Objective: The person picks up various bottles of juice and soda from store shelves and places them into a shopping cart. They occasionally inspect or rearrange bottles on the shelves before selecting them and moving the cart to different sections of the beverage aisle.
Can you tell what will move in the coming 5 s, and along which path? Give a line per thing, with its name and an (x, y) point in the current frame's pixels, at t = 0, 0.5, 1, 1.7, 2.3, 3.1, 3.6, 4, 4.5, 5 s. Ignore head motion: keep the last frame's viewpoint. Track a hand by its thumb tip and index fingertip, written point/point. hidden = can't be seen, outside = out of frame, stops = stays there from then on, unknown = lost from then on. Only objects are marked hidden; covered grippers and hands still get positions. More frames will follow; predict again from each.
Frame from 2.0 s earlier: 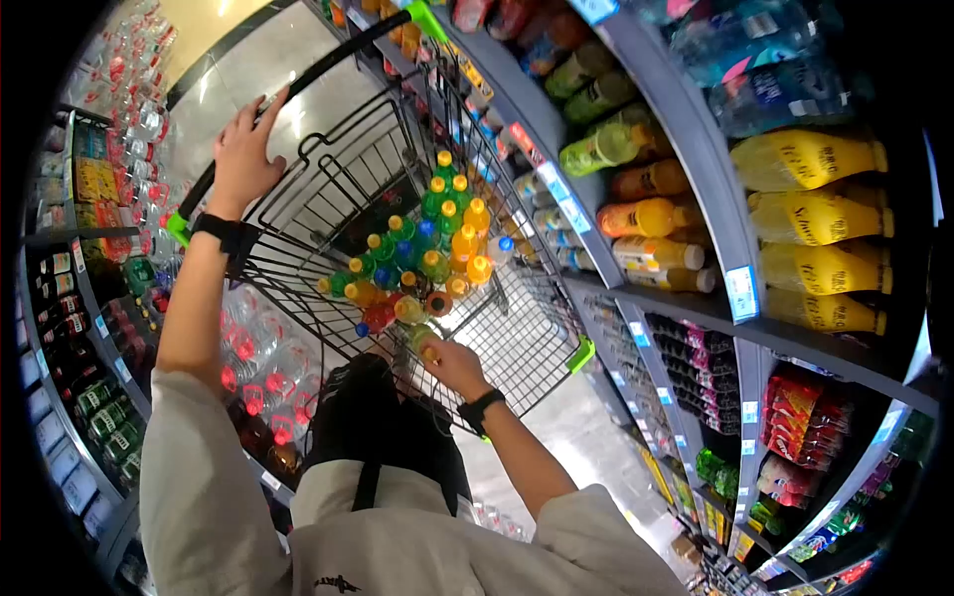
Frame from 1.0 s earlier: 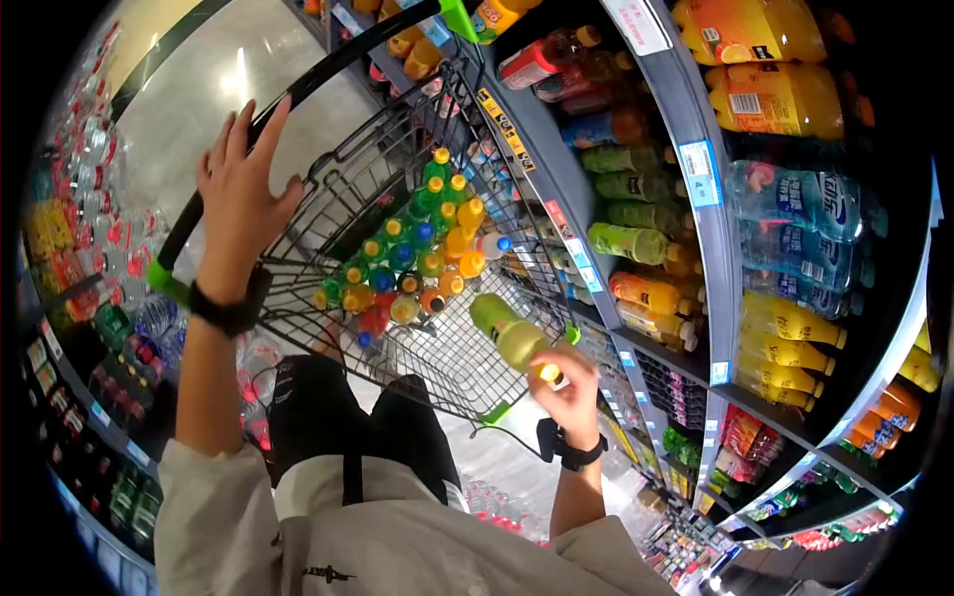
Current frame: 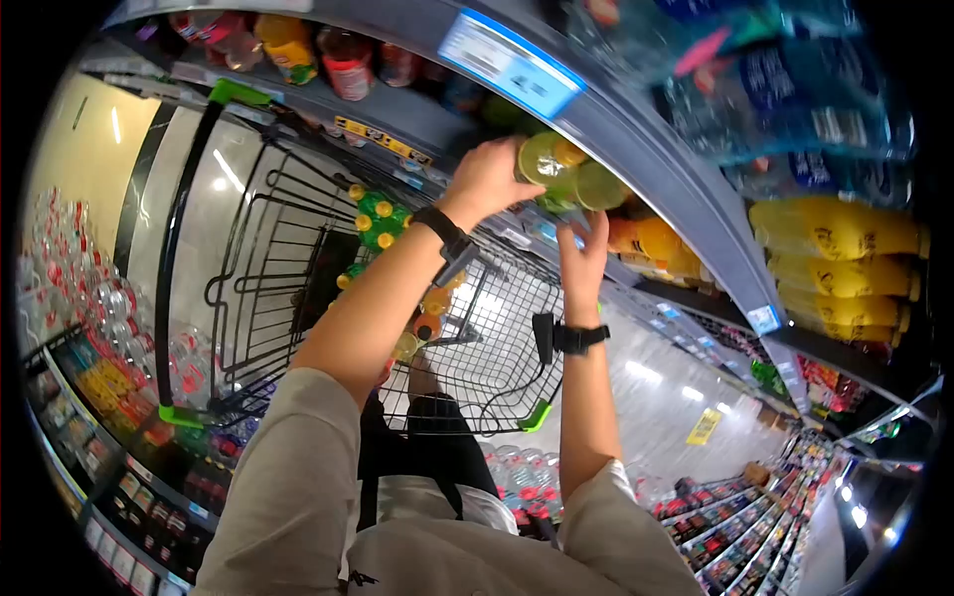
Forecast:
pale green juice bottle with yellow cap: (405, 347) (405, 347) (407, 350) (417, 379) (392, 234) (511, 129) (506, 129) (498, 131) stops
orange drink bottle with black cap and blue label: (426, 326) (426, 326) (426, 326) (426, 326) (426, 326) (426, 326) (426, 326) (426, 328) (426, 330) (442, 149)
left hand: (542, 183)/(531, 145) (549, 187)/(536, 151) (408, 348)/(407, 332) (416, 376)/(422, 358) (436, 264)/(420, 236) (506, 156)/(497, 113) (485, 157)/(472, 119) (417, 321)/(414, 315) (420, 347)/(412, 314) (433, 194)/(421, 140)
right hand: (563, 219)/(589, 199) (562, 211)/(582, 191) (426, 353)/(426, 332) (428, 395)/(415, 363) (426, 306)/(447, 252) (564, 231)/(592, 202) (506, 273)/(501, 267) (417, 340)/(420, 333) (423, 327)/(427, 311) (506, 211)/(496, 197)

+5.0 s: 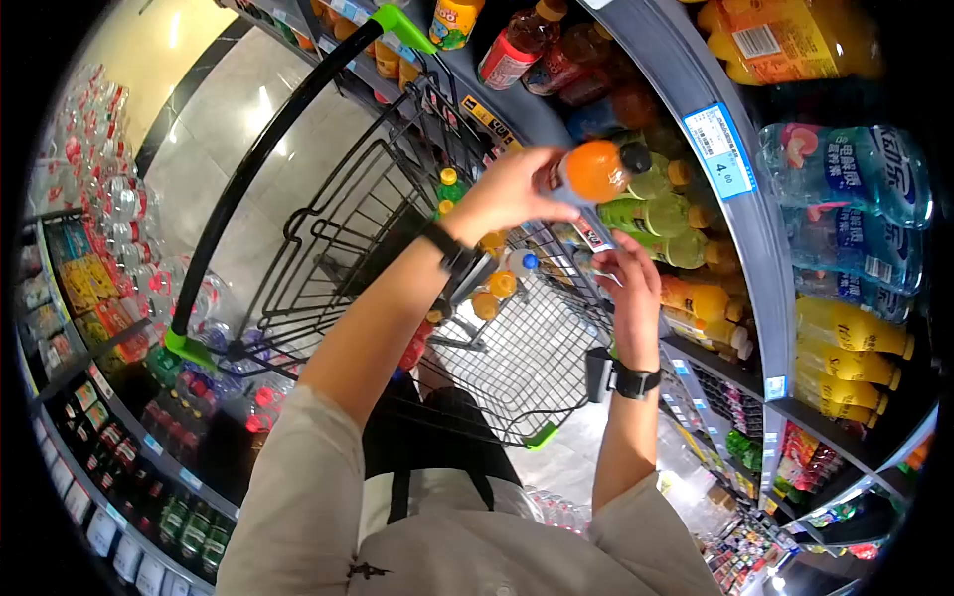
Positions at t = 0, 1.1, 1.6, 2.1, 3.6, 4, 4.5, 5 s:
orange drink bottle with black cap and blue label: (587, 174) (608, 138) stops
peach drink bottle with pink label: hidden hidden hidden (520, 303) (581, 104) (586, 105) (575, 111) (575, 111)
orange juice bottle with yellow cap: (502, 283) (502, 283) (502, 283) (502, 283) (502, 283) (502, 283) (480, 287) (503, 237)
left hand: (579, 211)/(575, 159) (595, 173)/(585, 138) (524, 270)/(523, 237) (523, 344)/(517, 308) (577, 133)/(576, 87) (574, 133)/(561, 92) (466, 292)/(461, 272) (476, 274)/(479, 224)
right hand: (624, 247)/(613, 231) (593, 298)/(594, 286) (477, 303)/(482, 296) (546, 268)/(549, 259) (633, 273)/(648, 257) (565, 308)/(572, 291) (485, 288)/(498, 280) (552, 209)/(563, 227)

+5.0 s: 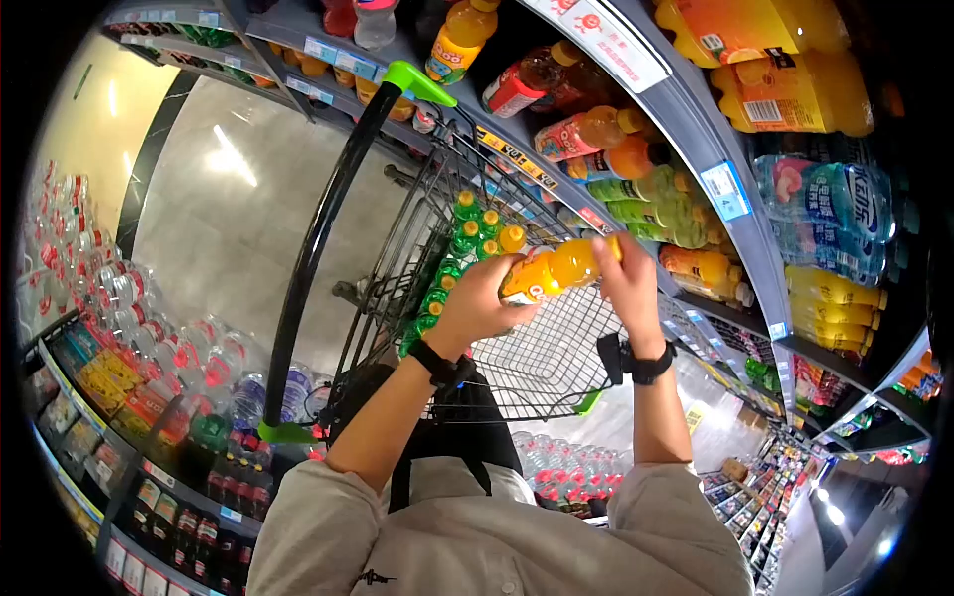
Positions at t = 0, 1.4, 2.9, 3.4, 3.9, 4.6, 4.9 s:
black shopping cart with green corners: (447, 283) (447, 283) (433, 272) (375, 259) (322, 239) (274, 211) (274, 211)
orange juice bottle with yellow cap: (555, 270) (558, 108) stops
cloudy white soda bottle with blue cap: (542, 259) (542, 259) (542, 259) (542, 259) (542, 259) (392, 196) (406, 203)
left hand: (536, 301)/(526, 257) (542, 143)/(524, 111) (243, 322)/(223, 280) (173, 301)/(157, 272) (135, 285)/(121, 250) (137, 373)/(118, 299) (302, 304)/(308, 271)
right hand: (591, 240)/(597, 248) (563, 96)/(584, 113) (470, 398)/(468, 387) (481, 304)/(488, 282) (406, 232)/(422, 206) (378, 191)/(390, 177) (403, 203)/(417, 186)

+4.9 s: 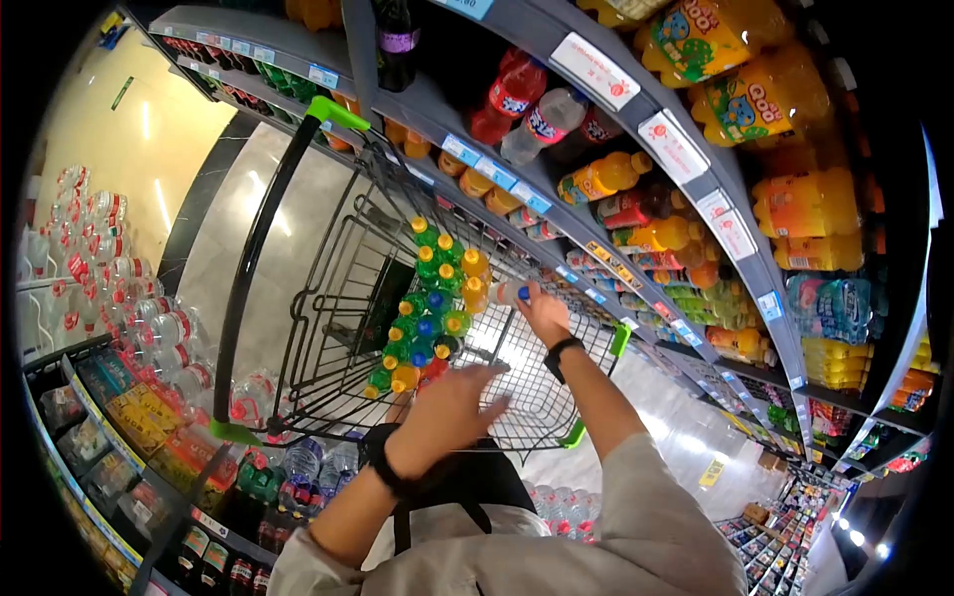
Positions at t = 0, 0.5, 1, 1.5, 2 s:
cloudy white soda bottle with blue cap: (511, 294) (549, 252) (588, 177) (583, 162) (562, 158)
left hand: (507, 398)/(502, 370) (569, 257)/(560, 206) (585, 195)/(572, 147) (526, 227)/(515, 212) (337, 357)/(336, 353)
right hand: (517, 297)/(529, 283) (581, 266)/(599, 233) (607, 187)/(621, 161) (616, 162)/(630, 132) (600, 171)/(627, 125)

